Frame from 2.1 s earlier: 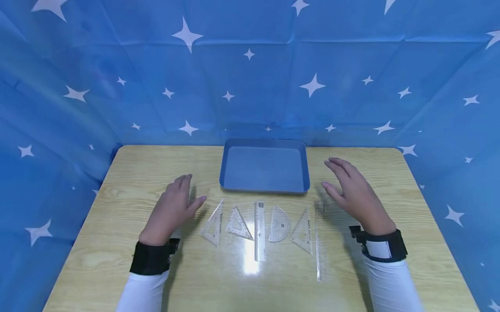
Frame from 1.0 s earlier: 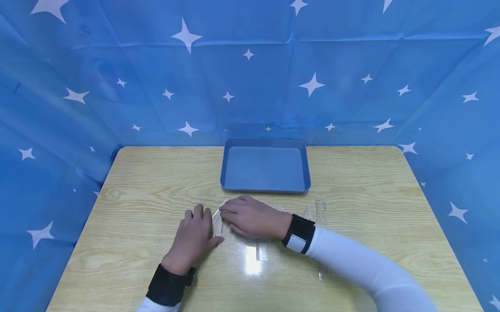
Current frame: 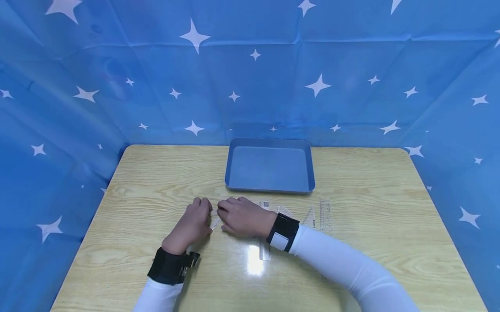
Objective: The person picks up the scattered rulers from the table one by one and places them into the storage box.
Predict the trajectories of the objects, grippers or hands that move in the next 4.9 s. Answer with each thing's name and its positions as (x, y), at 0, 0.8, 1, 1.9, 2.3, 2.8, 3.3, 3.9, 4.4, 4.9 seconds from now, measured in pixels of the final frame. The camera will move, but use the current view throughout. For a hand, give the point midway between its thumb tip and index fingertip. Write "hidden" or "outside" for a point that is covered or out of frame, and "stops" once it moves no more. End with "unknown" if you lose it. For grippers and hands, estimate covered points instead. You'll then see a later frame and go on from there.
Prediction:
clear narrow set square: (214, 220) (212, 218) (212, 216) (210, 215) (209, 215) (208, 214) (207, 214) (207, 215) (208, 207) (221, 186)
left hand: (210, 220) (206, 218) (205, 216) (202, 214) (201, 215) (202, 213) (201, 213) (202, 214) (205, 200) (218, 178)
right hand: (219, 217) (217, 218) (217, 218) (216, 217) (216, 218) (216, 217) (216, 216) (214, 209) (216, 201) (231, 182)

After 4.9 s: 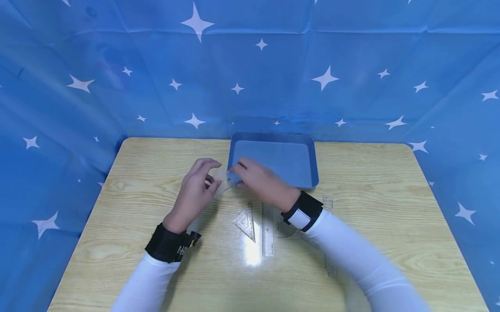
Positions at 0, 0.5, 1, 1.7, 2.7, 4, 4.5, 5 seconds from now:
clear narrow set square: (224, 183) (245, 165) (252, 154) stops
clear isosceles set square: (245, 223) (245, 223) (245, 223) (245, 223) (245, 223) (242, 218) (239, 218) (234, 212)
left hand: (221, 175) (243, 165) (247, 154) (247, 150) (244, 143) (239, 220) (233, 217) (235, 213)
right hand: (234, 178) (252, 164) (257, 155) (258, 147) (261, 145) (249, 214) (246, 219) (243, 214)

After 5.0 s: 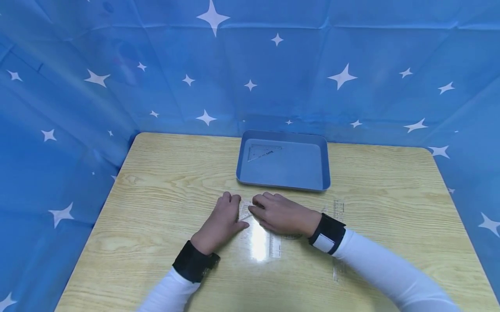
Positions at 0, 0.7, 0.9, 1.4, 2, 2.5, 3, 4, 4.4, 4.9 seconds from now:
clear isosceles set square: (246, 211) (243, 208) (244, 208) (244, 206) (253, 180) (262, 160) (264, 154) (264, 151) (261, 154) (261, 154)
left hand: (244, 212) (241, 209) (241, 208) (240, 203) (246, 176) (261, 159) (263, 154) (262, 159) (256, 144) (252, 151)
right hand: (252, 214) (249, 208) (250, 208) (248, 202) (260, 181) (269, 160) (269, 151) (270, 149) (276, 152) (283, 175)

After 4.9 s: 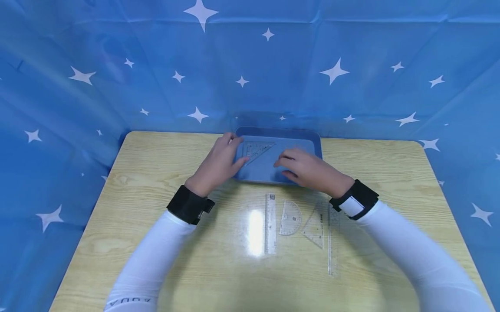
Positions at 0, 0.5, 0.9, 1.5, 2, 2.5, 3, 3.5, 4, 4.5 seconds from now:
short clear straight ruler: (270, 224) (270, 224) (270, 225) (254, 214) (254, 214) (256, 214) (255, 215) (255, 204) (263, 186) (265, 175)
left hand: (245, 149) (244, 176) (248, 202) (250, 217) (246, 217) (247, 218) (242, 214) (241, 200) (249, 181) (250, 169)
right hand: (277, 172) (271, 199) (266, 205) (263, 201) (265, 197) (267, 205) (265, 206) (265, 199) (273, 179) (276, 172)

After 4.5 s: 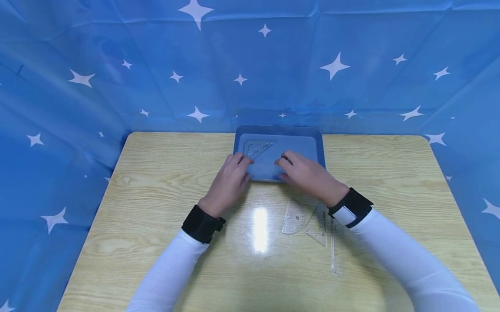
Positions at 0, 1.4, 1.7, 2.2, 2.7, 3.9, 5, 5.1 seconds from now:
short clear straight ruler: (266, 174) (277, 164) (275, 169) (273, 173) stops
clear protractor: (293, 218) (293, 218) (293, 218) (293, 218) (293, 218) (295, 216) (273, 208) (272, 208)
left hand: (250, 169) (264, 161) (262, 164) (258, 166) (259, 166) (268, 192) (267, 204) (267, 205)
right hand: (277, 171) (292, 163) (289, 171) (285, 174) (285, 170) (295, 218) (274, 214) (272, 212)

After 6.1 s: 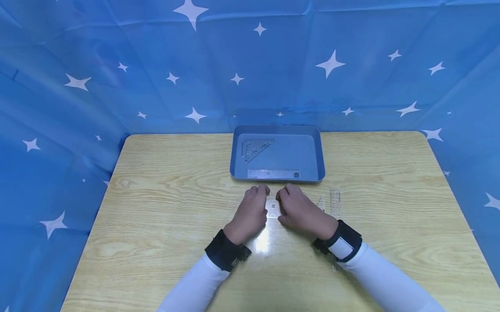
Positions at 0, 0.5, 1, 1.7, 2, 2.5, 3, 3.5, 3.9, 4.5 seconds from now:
clear protractor: (273, 208) (273, 208) (273, 206) (273, 206) (273, 206) (273, 208) (271, 203) (268, 182) (267, 165) (264, 154)
left hand: (265, 200) (265, 199) (268, 209) (267, 208) (267, 207) (268, 206) (264, 200) (261, 177) (262, 166) (262, 154)
right hand: (280, 208) (278, 208) (276, 205) (274, 206) (275, 206) (276, 208) (276, 202) (274, 180) (271, 166) (268, 153)

